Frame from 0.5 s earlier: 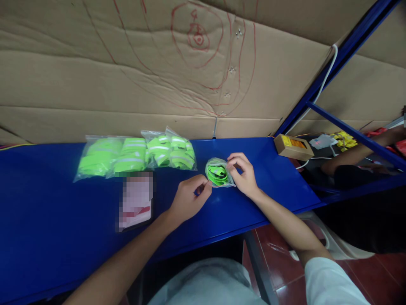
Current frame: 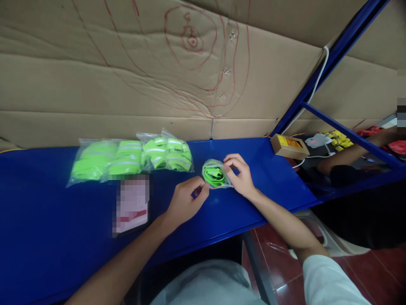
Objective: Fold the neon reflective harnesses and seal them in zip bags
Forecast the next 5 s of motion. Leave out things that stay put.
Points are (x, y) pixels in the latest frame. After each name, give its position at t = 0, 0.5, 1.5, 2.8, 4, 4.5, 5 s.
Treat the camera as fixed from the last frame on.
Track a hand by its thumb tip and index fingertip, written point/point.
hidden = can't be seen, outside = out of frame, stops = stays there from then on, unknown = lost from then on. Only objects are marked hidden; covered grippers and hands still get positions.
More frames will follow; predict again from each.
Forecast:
clear zip bag with folded neon harness: (215, 175) (213, 175) (211, 175) (220, 178) (202, 186) (203, 193) (206, 197)
left hand: (207, 183)/(203, 195) (210, 193)/(212, 196) (212, 191)/(213, 195) (213, 201)/(210, 170) (188, 165)/(188, 168) (200, 172)/(199, 172) (203, 175)/(202, 175)
right hand: (224, 166)/(224, 170) (222, 169)/(222, 173) (220, 172)/(219, 176) (225, 153)/(222, 159) (222, 164)/(224, 168) (218, 170)/(220, 170) (217, 172)/(219, 174)

